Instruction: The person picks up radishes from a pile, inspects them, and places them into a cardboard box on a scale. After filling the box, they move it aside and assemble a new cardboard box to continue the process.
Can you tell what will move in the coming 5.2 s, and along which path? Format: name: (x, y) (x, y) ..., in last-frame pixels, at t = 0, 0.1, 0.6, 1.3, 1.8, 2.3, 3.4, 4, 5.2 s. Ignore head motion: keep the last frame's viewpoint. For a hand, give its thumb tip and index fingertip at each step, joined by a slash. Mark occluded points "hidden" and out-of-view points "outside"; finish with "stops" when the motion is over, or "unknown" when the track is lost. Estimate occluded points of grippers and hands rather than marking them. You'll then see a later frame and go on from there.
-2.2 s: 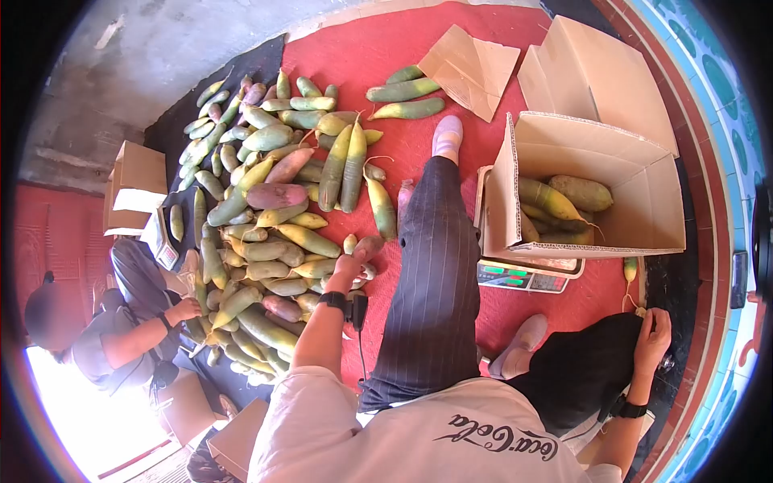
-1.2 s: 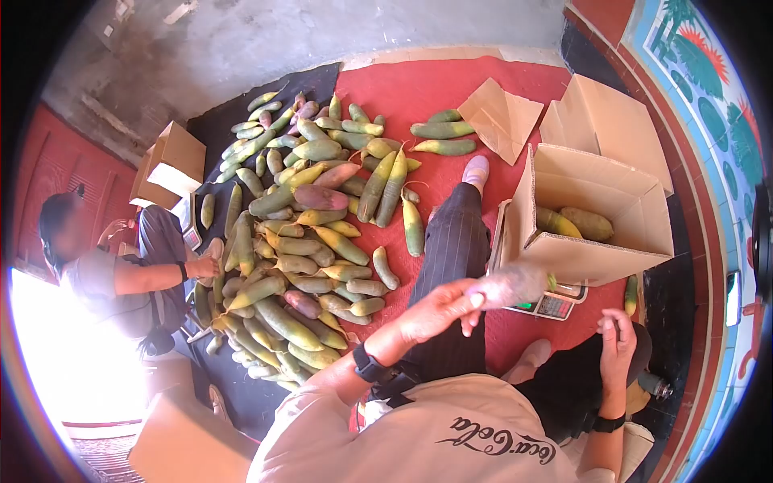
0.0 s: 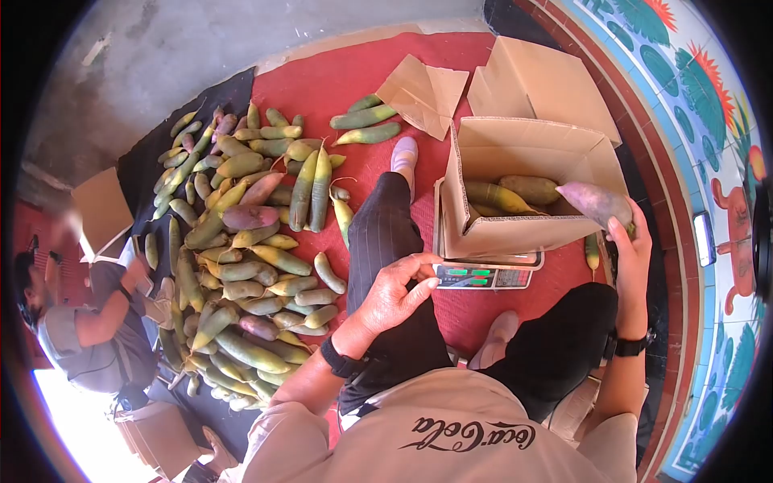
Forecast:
plump purple-green radish: (598, 205) (589, 197) (513, 189) stops
short green radish: (320, 316) (320, 316) (320, 316) (320, 316) (320, 316) (327, 321) (342, 254) (490, 329) (527, 198)
left hand: (437, 280)/(438, 262) (435, 280)/(438, 262) (436, 278)/(439, 263) (290, 265)/(295, 264) (309, 322)/(300, 317) (317, 334)/(315, 333) (301, 297)/(315, 305) (439, 344)/(445, 353) (409, 279)/(428, 271)
right hand: (614, 221)/(621, 199) (601, 207)/(611, 186) (582, 197)/(584, 185) (619, 277)/(620, 273) (617, 274)/(617, 271) (617, 275)/(617, 272) (604, 283)/(603, 278) (486, 355)/(489, 312) (626, 277)/(626, 266)

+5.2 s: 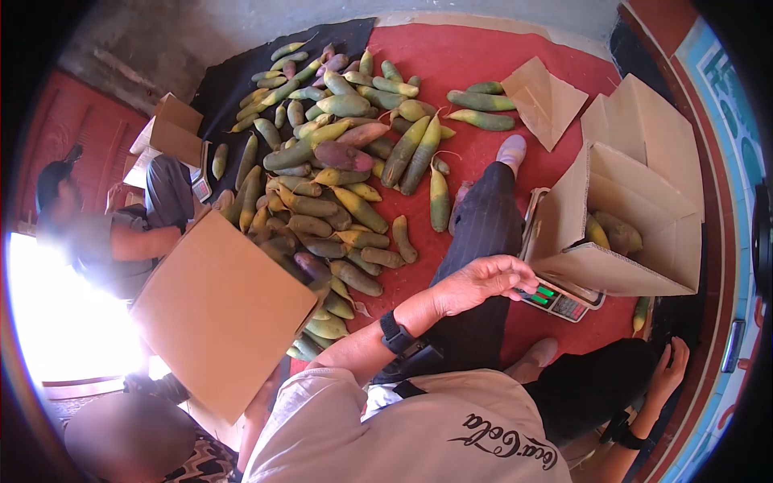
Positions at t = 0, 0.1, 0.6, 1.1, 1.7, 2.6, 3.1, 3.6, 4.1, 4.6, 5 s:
slender yellow-green radish: hidden hidden (400, 296) hidden hidden (437, 327) (432, 314) (367, 223) (350, 219) stops
cracked purple radish: (459, 205) (459, 205) (459, 205) (459, 205) (459, 205) (459, 205) (459, 205) (459, 205) (458, 245) (464, 244) (461, 256)
left hand: (517, 277)/(534, 275) (518, 278)/(534, 275) (413, 216)/(417, 213) (393, 256)/(383, 249) (402, 290)/(404, 289) (429, 335)/(424, 321) (427, 323)/(423, 307) (362, 218)/(345, 212) (439, 266)/(430, 252) (446, 277)/(437, 249) (458, 285)/(438, 255)
right hand: (672, 348)/(677, 338) (669, 352)/(673, 344) (660, 355)/(663, 349) (661, 350)/(663, 346) (661, 352)/(663, 347) stops

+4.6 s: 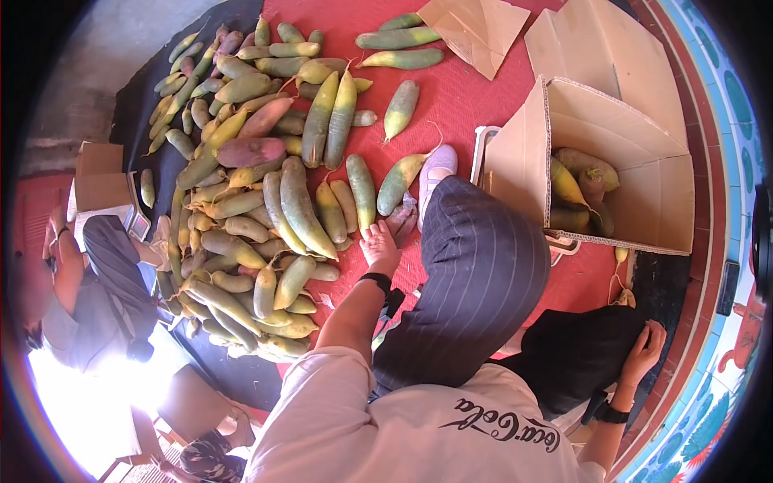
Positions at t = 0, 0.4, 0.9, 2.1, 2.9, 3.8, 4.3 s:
cracked purple radish: (402, 219) (401, 234) (402, 236) (291, 138) (295, 88) stops
left hand: (397, 249)/(379, 221) (410, 259)/(382, 228) (412, 264)/(381, 244) (297, 156)/(292, 152) (368, 214)/(367, 219) (369, 238)/(367, 241) (375, 234)/(376, 240)

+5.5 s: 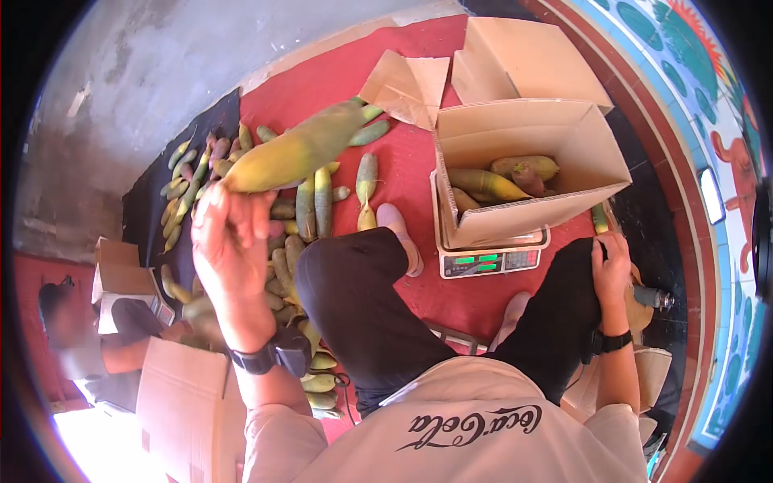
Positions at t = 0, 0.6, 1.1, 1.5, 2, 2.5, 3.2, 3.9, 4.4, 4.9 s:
green radish with yellow tip: (296, 150) (545, 135) (492, 161) stops
left hand: (215, 187)/(234, 223) (539, 114)/(541, 132) (384, 181)/(392, 172) (279, 251)/(298, 236) (313, 247)/(320, 229) (351, 239)/(345, 213) (381, 225)/(374, 200) (389, 225)/(382, 202) (403, 229)/(394, 210) (413, 231)/(398, 212)
right hand: (600, 244)/(601, 240) (619, 262)/(621, 259) (621, 265)/(623, 261) (621, 265)/(623, 262) (617, 265)/(619, 262) (619, 277)/(623, 269) (645, 349)/(650, 345) (602, 353)/(610, 346) (577, 336)/(581, 332) unknown

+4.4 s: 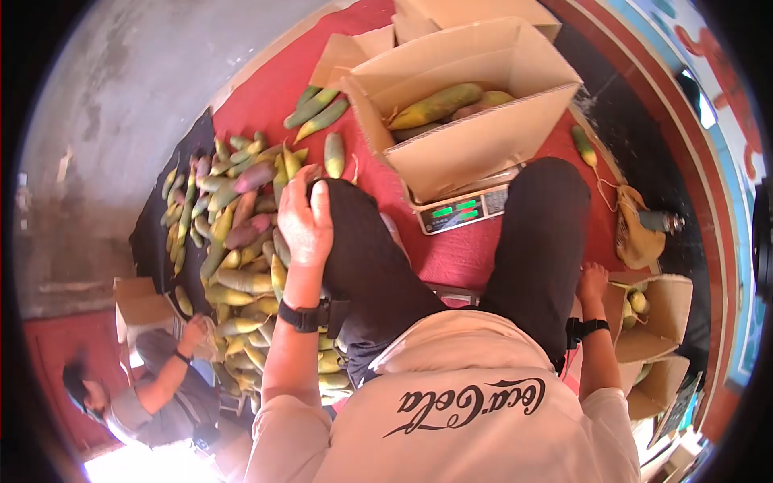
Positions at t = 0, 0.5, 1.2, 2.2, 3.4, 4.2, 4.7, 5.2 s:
open cardboard box: (640, 316) hidden hidden hidden (632, 328) (633, 340) (638, 327) (634, 321)

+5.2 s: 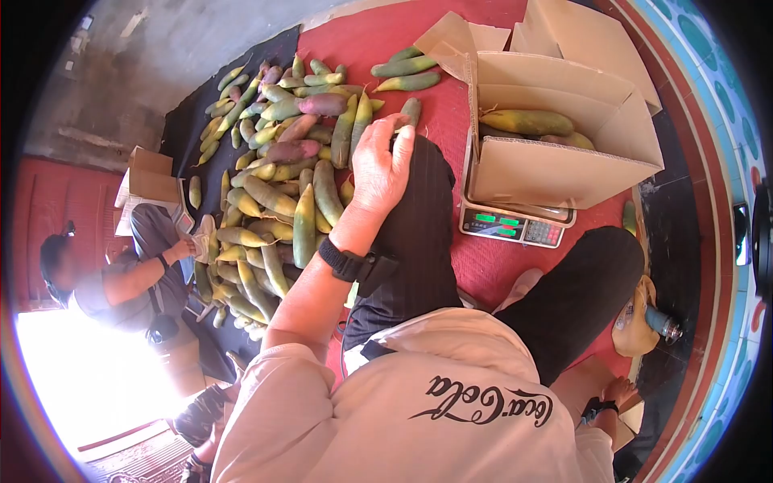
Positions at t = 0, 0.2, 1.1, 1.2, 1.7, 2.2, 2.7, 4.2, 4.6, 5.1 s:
large long green radish: hidden hidden (328, 196) (328, 196) (328, 196) (328, 196) (328, 196) (327, 210) (296, 205) (274, 137)
left hand: (409, 130)/(403, 120) (350, 130)/(353, 126) (372, 221)/(367, 222) (376, 222)/(372, 224) (388, 221)/(379, 221) (392, 219)/(379, 216) (380, 223)/(373, 203) (334, 217)/(313, 206) (301, 199)/(293, 201) (267, 114)/(296, 107)
right hand: (616, 384)/(620, 381) (613, 384)/(618, 381) (645, 289)/(646, 284) (651, 277)/(651, 271) (638, 246)/(642, 237) (637, 243)/(641, 235) (640, 250)/(644, 241) (637, 297)/(659, 281) (634, 291)/(657, 271) (625, 279)/(649, 258)

